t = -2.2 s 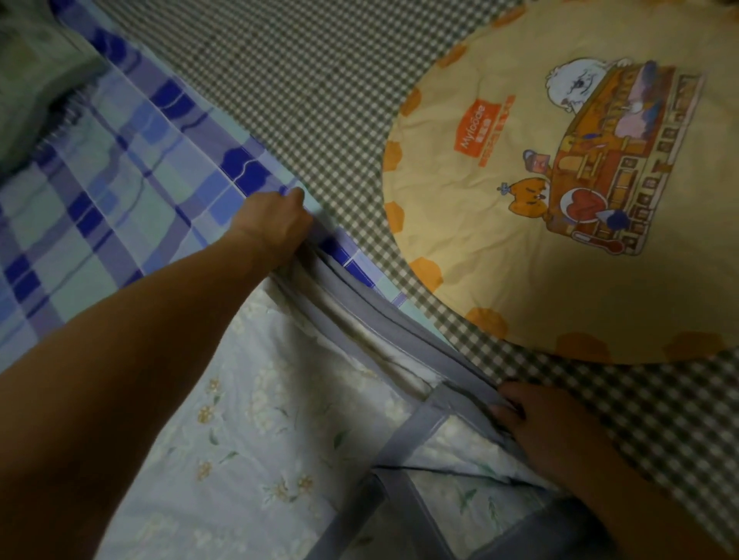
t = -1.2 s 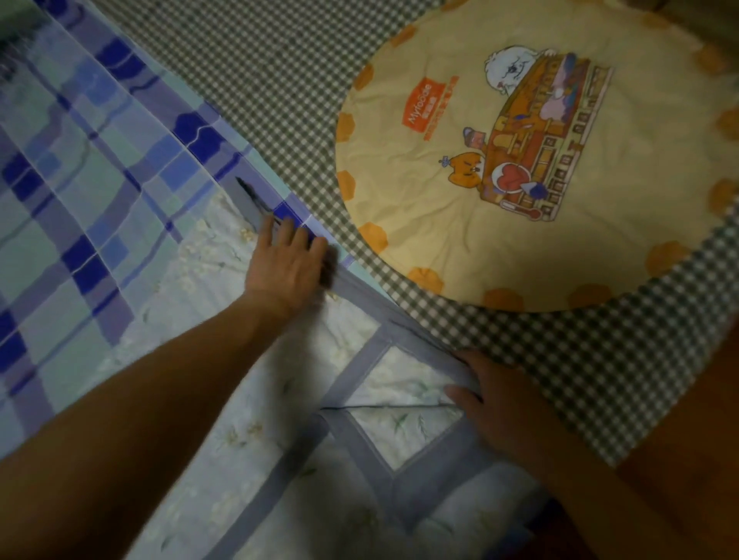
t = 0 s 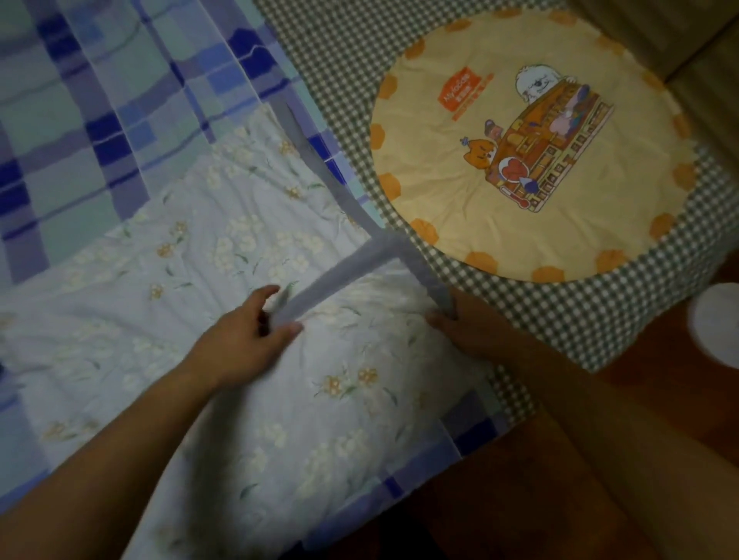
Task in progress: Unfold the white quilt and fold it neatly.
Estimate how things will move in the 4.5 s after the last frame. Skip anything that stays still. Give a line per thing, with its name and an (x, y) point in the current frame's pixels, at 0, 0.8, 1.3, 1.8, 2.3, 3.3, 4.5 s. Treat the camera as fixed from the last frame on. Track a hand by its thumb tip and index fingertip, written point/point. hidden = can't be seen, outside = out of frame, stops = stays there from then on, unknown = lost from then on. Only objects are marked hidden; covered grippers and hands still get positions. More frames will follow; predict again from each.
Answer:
white floral quilt with gray trim: (248, 346) (224, 357) (213, 346) (148, 334) (134, 337) (152, 338) (187, 287)
left hand: (298, 322)/(283, 287) (127, 453)/(112, 445) (22, 371)/(30, 375) outside/(37, 363) outside (8, 355)/outside (97, 268)/(66, 251)
right hand: (423, 313)/(429, 296) (278, 293)/(257, 268) (259, 239)/(256, 217) (76, 276)/(90, 264) (49, 256)/(85, 253) (250, 195)/(264, 191) (189, 180)/(192, 141)

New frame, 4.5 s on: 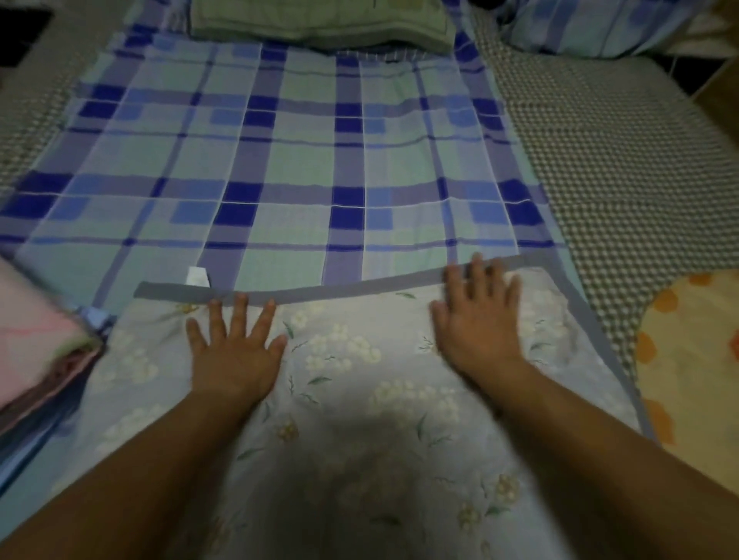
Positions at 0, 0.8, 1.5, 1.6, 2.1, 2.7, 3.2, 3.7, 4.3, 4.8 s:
white floral quilt with gray trim: (364, 410) (352, 467) outside outside outside outside outside outside outside outside
left hand: (286, 332)/(264, 295) outside outside outside outside outside (218, 506)/(202, 445) outside outside outside
right hand: (441, 298)/(462, 262) outside outside outside outside outside (348, 443)/(375, 379) outside (337, 497)/(351, 440) outside/(348, 499)

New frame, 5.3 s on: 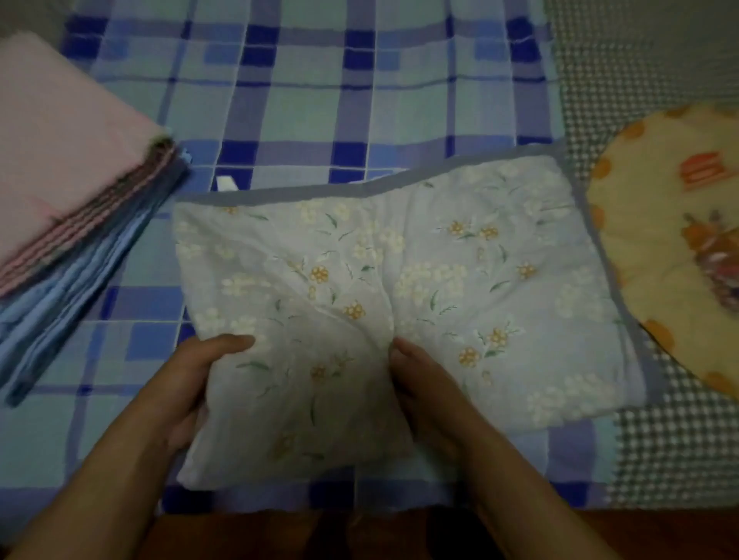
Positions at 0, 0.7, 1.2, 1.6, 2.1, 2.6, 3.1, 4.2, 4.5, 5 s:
white floral quilt with gray trim: (398, 318) (607, 255) (578, 260) (582, 260) (583, 260) (597, 256) (603, 276) (563, 286) outside outside
left hand: (256, 345)/(271, 332) (496, 308)/(465, 271) (526, 321)/(473, 285) (540, 345)/(508, 299) (585, 368)/(577, 316) (577, 381)/(574, 330) (467, 367)/(460, 348) (475, 397)/(436, 355) (738, 254)/(640, 188) outside/(658, 326)
right hand: (386, 358)/(381, 346) (590, 224)/(597, 189) (561, 128)/(573, 135) (580, 120)/(576, 126) (628, 236)/(625, 238) (592, 176)/(626, 136) (606, 293)/(607, 291) (543, 193)/(541, 216) outside outside

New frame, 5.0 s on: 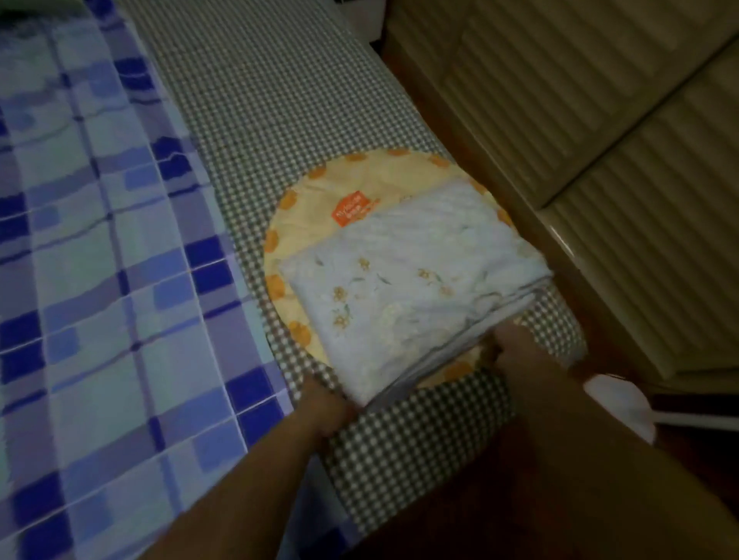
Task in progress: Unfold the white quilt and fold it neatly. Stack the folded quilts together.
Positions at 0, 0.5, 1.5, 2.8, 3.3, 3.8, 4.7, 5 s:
white floral quilt with gray trim: (416, 283) (407, 282) (418, 441) stops
folded pink quilt: outside outside outside outside outside outside outside (268, 381)
left hand: (368, 387)/(324, 369) (317, 391)/(307, 337) outside unknown
right hand: (488, 317)/(484, 313) (449, 284)/(474, 264) outside outside outside outside outside/(46, 538) (508, 326)/(501, 262)

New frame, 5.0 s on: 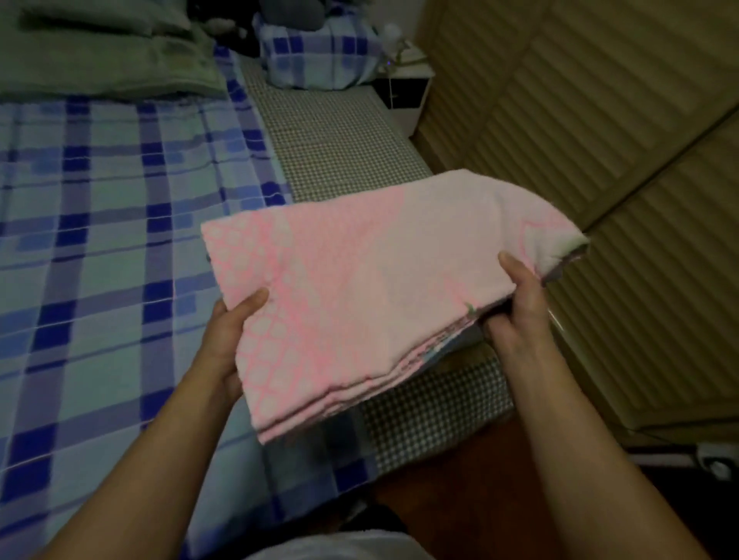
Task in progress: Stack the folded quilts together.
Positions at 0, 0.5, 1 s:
folded pink quilt: (387, 289) (457, 284) (474, 279)
left hand: (268, 296)/(266, 286) (395, 289)/(381, 307) (440, 285)/(429, 260)
right hand: (491, 258)/(491, 247) (508, 304)/(501, 304) (485, 259)/(500, 240)

